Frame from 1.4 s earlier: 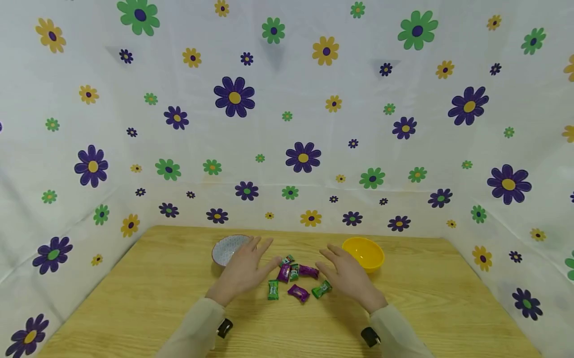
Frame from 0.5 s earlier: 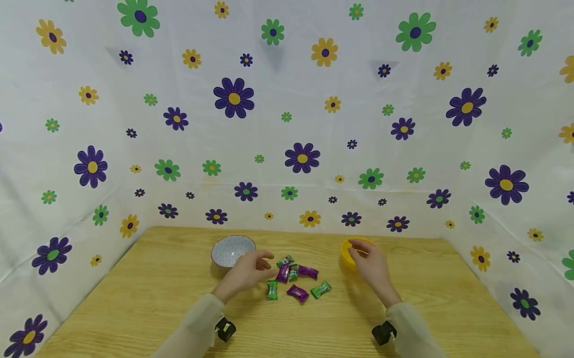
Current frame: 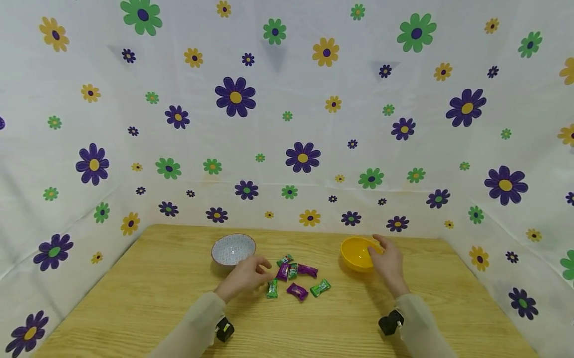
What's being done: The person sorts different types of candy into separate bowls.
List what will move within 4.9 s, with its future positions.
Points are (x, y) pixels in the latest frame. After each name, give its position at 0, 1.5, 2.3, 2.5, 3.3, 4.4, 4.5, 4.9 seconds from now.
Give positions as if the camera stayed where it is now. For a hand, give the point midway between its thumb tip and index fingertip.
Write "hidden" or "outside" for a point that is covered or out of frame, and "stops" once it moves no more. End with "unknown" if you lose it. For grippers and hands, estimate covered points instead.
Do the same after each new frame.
green wrapped candy: (272, 288) (272, 290) (275, 289) (278, 286) (302, 263) (340, 250) (344, 249) (350, 256)
left hand: (266, 267) (266, 278) (266, 280) (267, 276) (289, 258) (326, 243) (329, 243) (337, 251)

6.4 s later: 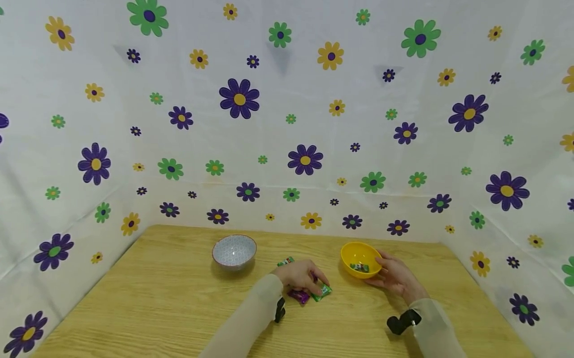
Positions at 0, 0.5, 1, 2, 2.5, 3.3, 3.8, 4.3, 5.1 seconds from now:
green wrapped candy: (323, 291) (321, 292) (323, 289) (345, 266) (350, 259) (360, 266) stops
left hand: (315, 283) (311, 285) (314, 280) (333, 258) (338, 250) (339, 253) (327, 247) (305, 245) (286, 260)

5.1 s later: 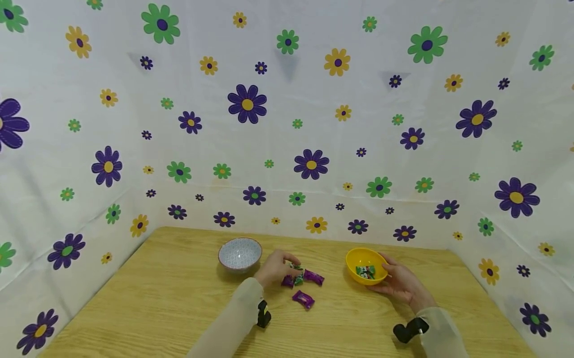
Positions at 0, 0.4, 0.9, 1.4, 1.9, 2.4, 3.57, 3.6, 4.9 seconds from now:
green wrapped candy: (299, 279) (299, 279) (301, 282) (302, 283) (303, 278) (311, 266) (350, 263) (351, 263) (366, 270)
left hand: (292, 263) (292, 267) (293, 271) (291, 271) (292, 264) (301, 254) (333, 251) (334, 251) (331, 255)

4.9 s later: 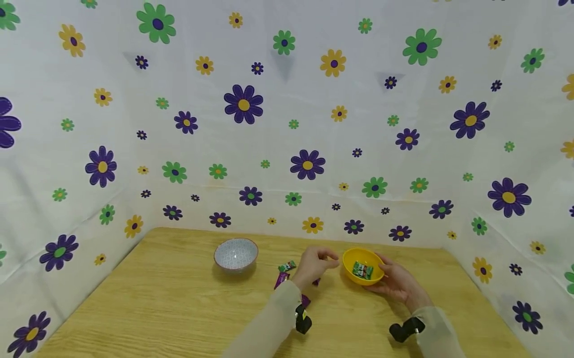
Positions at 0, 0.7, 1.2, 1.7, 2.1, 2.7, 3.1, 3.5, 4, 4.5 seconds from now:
green wrapped candy: (287, 266) (287, 266) (287, 266) (291, 265) (292, 265) (293, 265) (300, 258) (315, 258) (334, 260) (353, 262)
left hand: (327, 255) (300, 256) (284, 255) (280, 257) (280, 262) (282, 261) (290, 255) (305, 255) (321, 257) (338, 257)

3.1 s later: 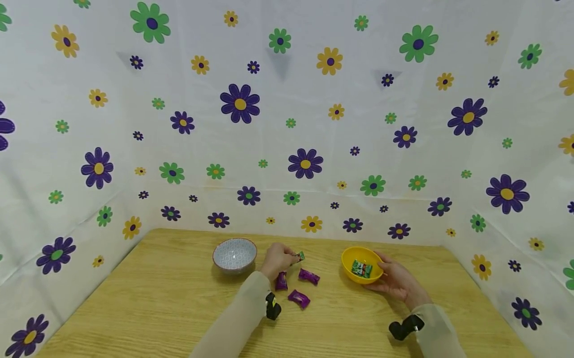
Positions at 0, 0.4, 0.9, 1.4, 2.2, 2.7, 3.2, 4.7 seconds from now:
green wrapped candy: (299, 258) (314, 257) (333, 259) (351, 261) (356, 267) stops
left hand: (289, 254) (303, 254) (320, 256) (337, 256) (330, 254) (318, 253) (296, 251) (224, 245)

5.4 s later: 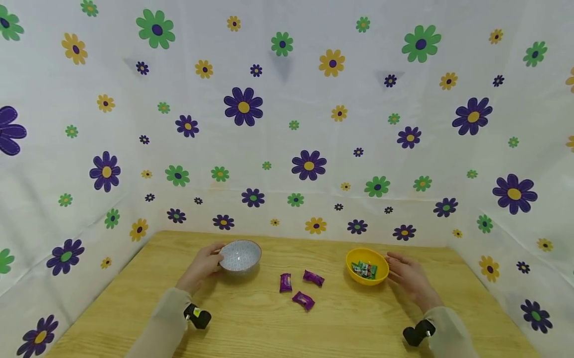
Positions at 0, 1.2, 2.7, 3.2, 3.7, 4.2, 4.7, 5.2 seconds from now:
purple wrapped candy: (303, 300) (303, 300) (305, 306) (300, 303) (296, 297) (287, 289) (270, 266) (256, 256)
right hand: (373, 250) (321, 256) (292, 295) (292, 290) (286, 285) (279, 277) (264, 257) (253, 248)

